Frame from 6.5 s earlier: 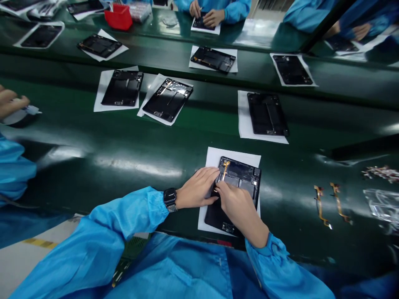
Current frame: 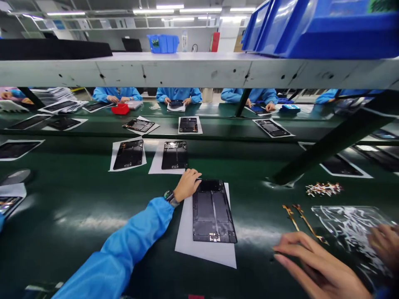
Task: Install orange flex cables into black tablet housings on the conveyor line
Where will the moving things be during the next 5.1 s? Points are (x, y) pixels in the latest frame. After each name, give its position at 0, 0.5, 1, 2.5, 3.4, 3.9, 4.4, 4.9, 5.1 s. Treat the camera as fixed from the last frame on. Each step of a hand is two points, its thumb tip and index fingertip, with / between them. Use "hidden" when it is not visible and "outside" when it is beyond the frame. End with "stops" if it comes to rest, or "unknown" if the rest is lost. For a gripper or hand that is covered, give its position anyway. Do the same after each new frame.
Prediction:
black tablet housing: (213, 211) (208, 225) stops
orange flex cable: (268, 241) (251, 253) (208, 205) (199, 203) (198, 203) (198, 204) (198, 202) (196, 204) (196, 206)
left hand: (198, 183)/(199, 182) (203, 185)/(205, 187) (201, 222)/(203, 203) (189, 211)/(197, 210) (196, 215)/(199, 214) (196, 217)/(199, 215) (196, 223)/(199, 216) (188, 239)/(195, 224) (188, 238)/(194, 224)

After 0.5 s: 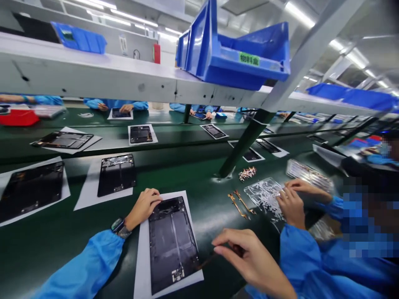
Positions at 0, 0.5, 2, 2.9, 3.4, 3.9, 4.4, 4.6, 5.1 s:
orange flex cable: (209, 259) (166, 223) (159, 222) (158, 223) (158, 223) (158, 222) (156, 225) (156, 227) (153, 229)
left hand: (161, 200)/(164, 201) (162, 246)/(162, 222) (147, 238)/(157, 233) (156, 239)/(160, 235) (157, 241)/(161, 237) (158, 248)/(160, 237) (150, 273)/(157, 250) stops
right hand: (216, 248)/(213, 252) (167, 210)/(167, 214) (152, 209)/(158, 200) (158, 209)/(161, 201) (158, 209)/(161, 201) (171, 207)/(166, 211) (162, 238)/(159, 241) (161, 240)/(159, 241) (156, 241)/(155, 241)

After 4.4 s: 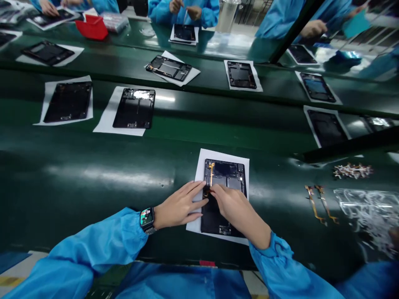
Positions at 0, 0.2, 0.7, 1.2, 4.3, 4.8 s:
black tablet housing: (135, 108) (135, 108) (135, 108) (135, 108) hidden (225, 182)
white paper sheet: (123, 112) (123, 112) (123, 112) (123, 112) hidden (220, 192)
orange flex cable: (314, 205) (314, 205) (314, 205) (314, 205) (251, 194) (289, 186)
right hand: (216, 193)/(211, 193) (215, 195)/(211, 194) (212, 194)/(209, 193) (208, 193)/(208, 194) (274, 184)/(273, 184) (325, 200)/(328, 196)

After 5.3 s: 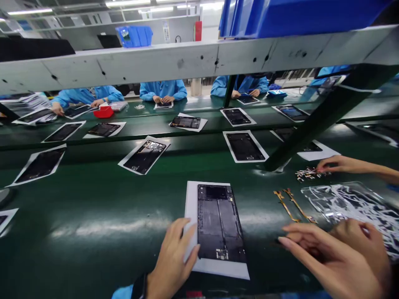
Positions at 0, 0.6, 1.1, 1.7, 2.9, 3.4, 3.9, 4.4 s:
orange flex cable: (238, 206) (201, 220) (201, 205) (203, 201) stops
left hand: (193, 248)/(196, 227) (207, 238)/(196, 200) (194, 214)/(196, 210) (202, 214)/(205, 211) (203, 217)/(206, 215) (202, 218)/(206, 216) (205, 222)/(206, 214) (201, 227)/(204, 216)

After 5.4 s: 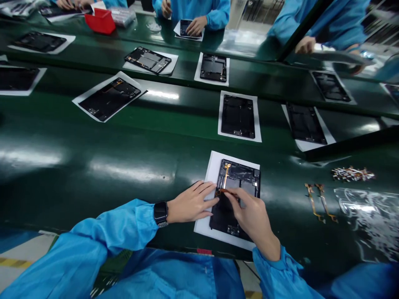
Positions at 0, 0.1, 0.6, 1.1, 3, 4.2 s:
black tablet housing: (235, 199) (235, 199) (235, 199) (235, 199) hidden (133, 95)
black tablet housing: (238, 116) (238, 116) (238, 116) (238, 116) (238, 116) (217, 202)
white paper sheet: (228, 200) (228, 200) (228, 200) (228, 200) hidden (127, 96)
white paper sheet: (239, 116) (239, 116) (239, 116) (239, 116) (239, 116) (217, 200)
orange flex cable: (224, 181) (224, 181) (225, 178) (225, 179) hidden (122, 90)
orange flex cable: (313, 203) (313, 203) (313, 203) (313, 203) (265, 182) (315, 240)
right hand: (229, 193)/(225, 191) (227, 194)/(224, 192) (222, 190)/(220, 192) (221, 189)/(219, 192) (289, 180)/(282, 180) (310, 244)/(294, 232)

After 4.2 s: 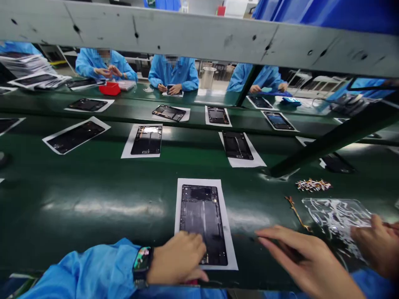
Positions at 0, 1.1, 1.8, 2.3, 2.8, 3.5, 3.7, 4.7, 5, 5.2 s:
orange flex cable: (274, 243) (187, 199) (187, 201) (187, 198) (188, 199) (189, 200) (189, 200) (185, 203) stops
left hand: (208, 277)/(201, 253) (187, 215)/(190, 211) (188, 217)/(191, 214) (187, 217)/(192, 213) (187, 219)/(191, 215) (188, 221)/(191, 216) (191, 225)/(191, 215) (179, 238)/(187, 227) stops
right hand: (263, 242)/(256, 236) (189, 191)/(190, 184) (189, 194)/(190, 185) (189, 191)/(191, 184) (188, 192)/(193, 184) (188, 192)/(193, 184) (190, 189)/(193, 183) (191, 220)/(189, 221) (188, 220)/(186, 223) (189, 219)/(188, 219)

